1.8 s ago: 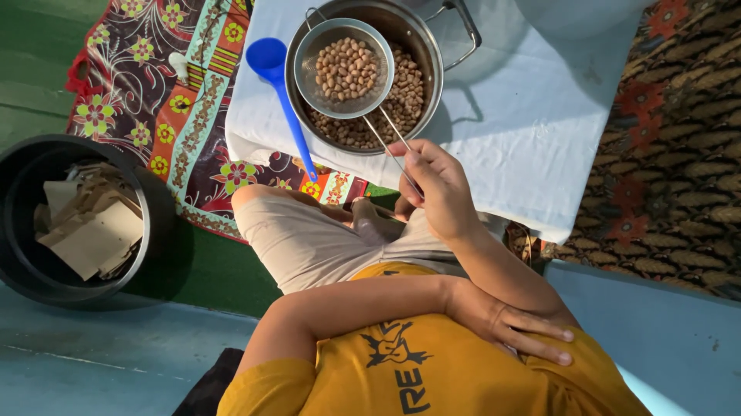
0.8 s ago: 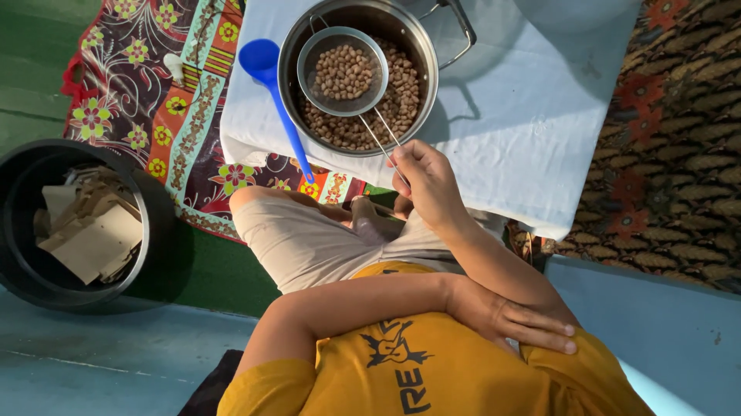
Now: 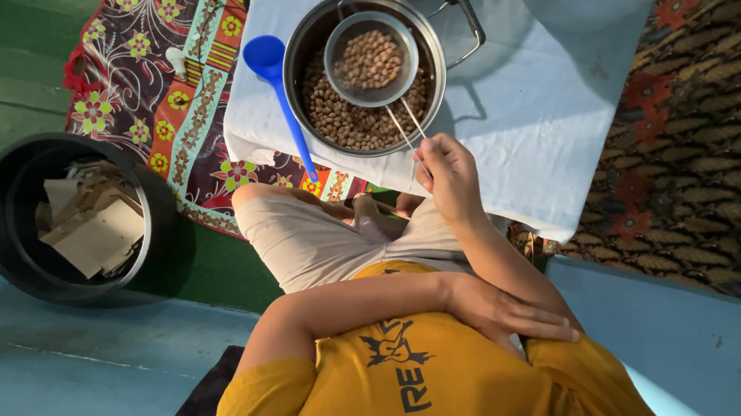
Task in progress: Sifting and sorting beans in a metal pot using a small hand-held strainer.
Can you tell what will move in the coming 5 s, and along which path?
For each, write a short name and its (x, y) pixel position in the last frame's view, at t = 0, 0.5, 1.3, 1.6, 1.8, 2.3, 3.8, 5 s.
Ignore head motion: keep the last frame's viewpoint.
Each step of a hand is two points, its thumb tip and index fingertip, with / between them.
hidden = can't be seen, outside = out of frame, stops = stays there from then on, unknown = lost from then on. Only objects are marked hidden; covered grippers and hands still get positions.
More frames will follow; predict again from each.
small metal mesh strainer: (370, 60) (362, 68) (367, 93) (365, 89) (365, 81) (367, 79) (362, 85) (355, 88)
left hand: (513, 358)/(569, 333) (503, 327)/(513, 311) (388, 402)/(476, 399) (395, 382)/(445, 389) (410, 283)/(420, 291) (301, 293)/(294, 268) (326, 337)/(339, 303) (319, 349)/(338, 301)
right hand: (427, 140)/(428, 164) (421, 147)/(414, 168) (422, 155)/(414, 170) (423, 155)/(414, 169) (429, 154)/(424, 168) (435, 156)/(425, 173) (429, 159)/(416, 173) (421, 164)/(409, 174)

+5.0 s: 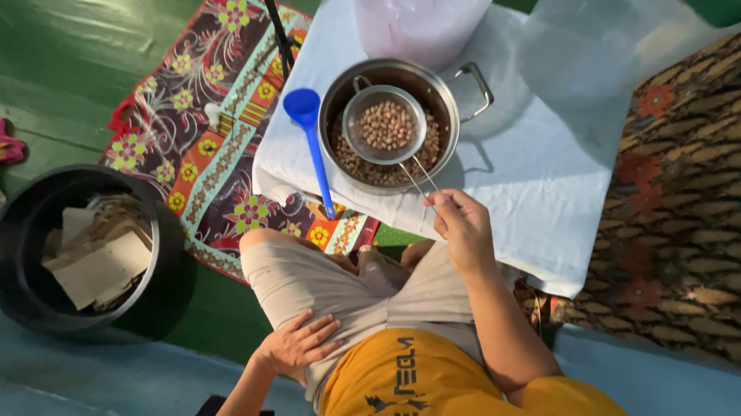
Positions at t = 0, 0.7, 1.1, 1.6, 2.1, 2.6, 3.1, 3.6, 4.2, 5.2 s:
small metal mesh strainer: (384, 125) (389, 119) (393, 120) (397, 118) (387, 123) (386, 126) (385, 127) (396, 121) (400, 118) (391, 125)

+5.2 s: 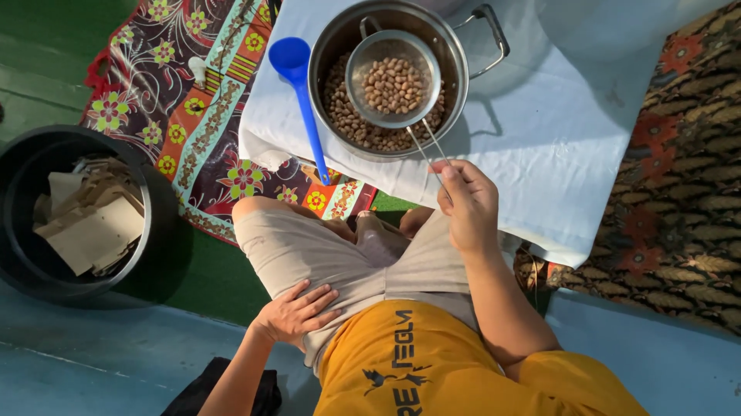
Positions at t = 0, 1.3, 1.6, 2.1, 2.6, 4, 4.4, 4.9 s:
small metal mesh strainer: (393, 80) (403, 74) (408, 71) (383, 81) (394, 75) (383, 79) (390, 76) (400, 74)

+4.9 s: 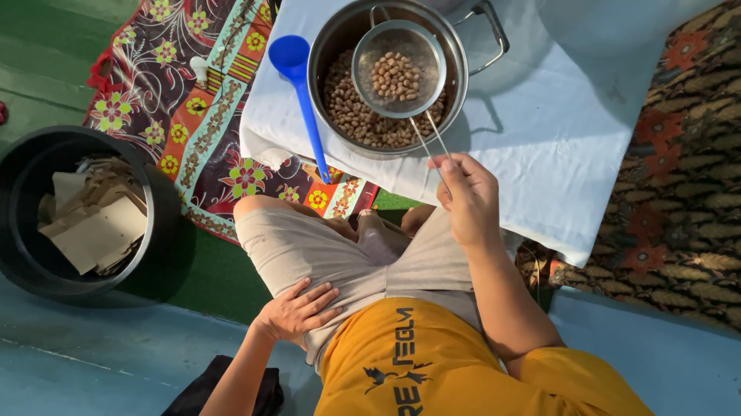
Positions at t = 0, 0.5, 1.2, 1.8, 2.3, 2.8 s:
small metal mesh strainer: (398, 69) (401, 66) (386, 74) (404, 64) (399, 56) (372, 81)
left hand: (313, 362)/(342, 312) (313, 363)/(342, 310) (310, 361)/(343, 311) (311, 363)/(343, 311) (303, 359)/(337, 311) (297, 365)/(331, 311)
right hand: (448, 160)/(429, 161) (450, 160)/(429, 163) (446, 160)/(429, 163) (449, 158)/(429, 159) (460, 156)/(453, 125) (438, 145)/(429, 128)

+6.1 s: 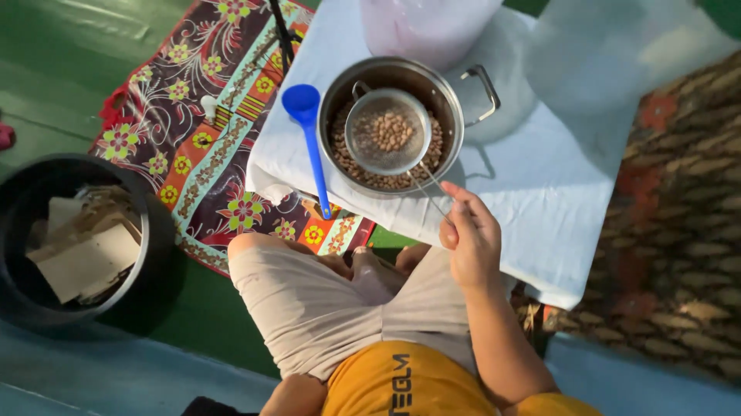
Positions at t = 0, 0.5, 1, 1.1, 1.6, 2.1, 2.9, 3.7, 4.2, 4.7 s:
small metal mesh strainer: (388, 132) (385, 134) (389, 127) (392, 126) (383, 130) (382, 128) (391, 121) (380, 129) (384, 128) (374, 138)
right hand: (458, 203)/(446, 185) (460, 206)/(452, 185) (456, 204)/(448, 182) (452, 204)/(444, 184) (454, 200)/(445, 182) (453, 200)/(443, 183) (449, 202)/(441, 186) (448, 204)/(439, 186) (450, 205)/(441, 186) (436, 215)/(431, 185)

